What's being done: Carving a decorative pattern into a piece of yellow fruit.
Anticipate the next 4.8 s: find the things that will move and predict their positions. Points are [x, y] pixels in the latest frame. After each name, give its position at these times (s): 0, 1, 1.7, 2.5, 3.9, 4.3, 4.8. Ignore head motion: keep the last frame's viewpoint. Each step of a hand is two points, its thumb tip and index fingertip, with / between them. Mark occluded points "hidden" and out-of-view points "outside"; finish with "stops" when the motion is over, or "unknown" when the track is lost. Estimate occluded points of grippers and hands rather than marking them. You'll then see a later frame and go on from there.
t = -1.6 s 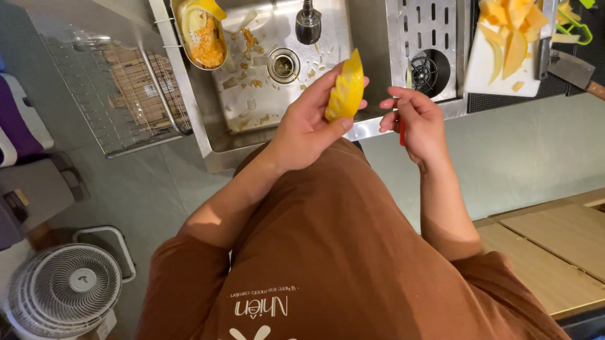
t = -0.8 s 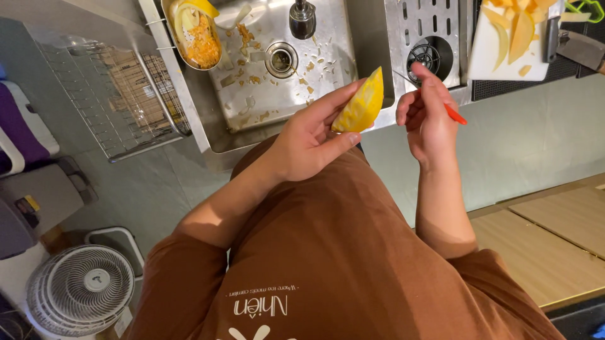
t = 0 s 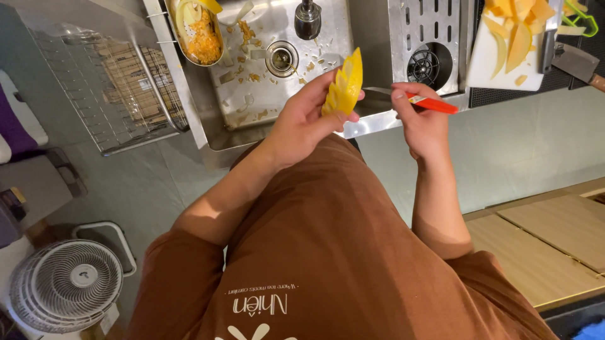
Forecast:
carved yellow fruit wedge: [345, 86] [323, 86] [358, 85] [352, 98] [355, 106] [354, 107] [348, 103]
red-handled carving knife: [413, 99] [417, 136] [421, 164] [394, 192] [397, 197] [397, 198] [397, 188]
left hand: [344, 120]/[342, 69] [317, 58]/[343, 45] [349, 64]/[391, 21] [354, 63]/[396, 37] [361, 69]/[398, 45] [359, 73]/[398, 47] [349, 67]/[388, 47]
right hand: [396, 92]/[396, 86] [397, 145]/[399, 128] [376, 147]/[391, 129] [358, 161]/[365, 155] [363, 161]/[366, 158] [358, 161]/[363, 157] [355, 151]/[358, 150]

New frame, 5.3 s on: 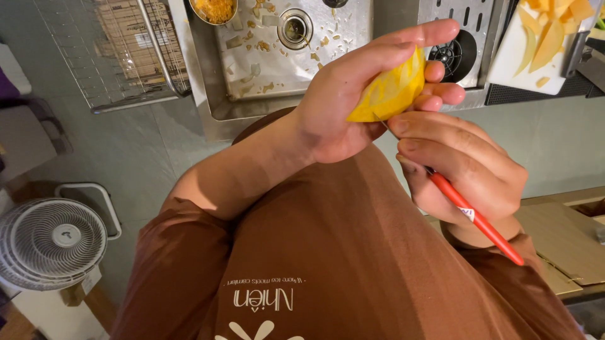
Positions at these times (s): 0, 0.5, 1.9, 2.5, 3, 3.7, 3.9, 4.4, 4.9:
carved yellow fruit wedge: [391, 91] [392, 93] [396, 97] [396, 97] [392, 103] [391, 107] [392, 102] [393, 105] [394, 108]
red-handled carving knife: [449, 191] [462, 191] [473, 198] [473, 202] [480, 206] [495, 207] [479, 203] [493, 203] [497, 199]
left hand: [406, 48]/[450, 29] [407, 56]/[451, 34] [410, 59]/[459, 34] [411, 57]/[457, 36] [406, 68]/[451, 48] [408, 70]/[451, 60] [408, 66]/[452, 53] [408, 71]/[455, 58] [411, 74]/[458, 62]
right hand: [403, 149]/[408, 150] [404, 148]/[409, 149] [408, 156]/[418, 154] [406, 154]/[413, 156] [415, 156]/[409, 157] [425, 175]/[416, 166] [428, 175]/[407, 158] [435, 180]/[410, 161] [444, 173]/[415, 160]

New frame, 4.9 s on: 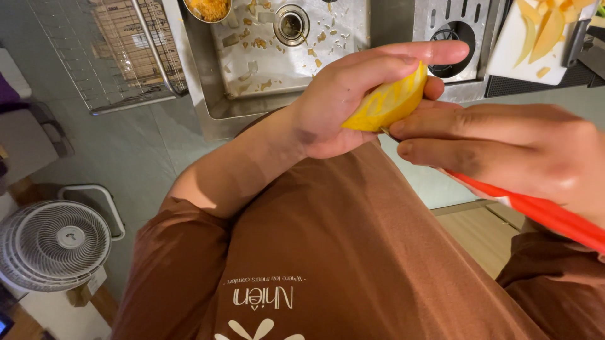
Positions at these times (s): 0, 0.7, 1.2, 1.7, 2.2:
carved yellow fruit wedge: [389, 102] [377, 58] [370, 33] [423, 102] [420, 98]
red-handled carving knife: [495, 193] [507, 152] [465, 115] [513, 123] [494, 187]
left hand: [406, 67]/[454, 53] [373, 31]/outside [364, 39]/outside [403, 131]/[433, 83] [402, 110]/[420, 75]
right hand: [441, 167]/[411, 155] [485, 154]/[480, 133] [459, 105]/[455, 92] [510, 113]/[510, 90] [464, 138]/[477, 137]

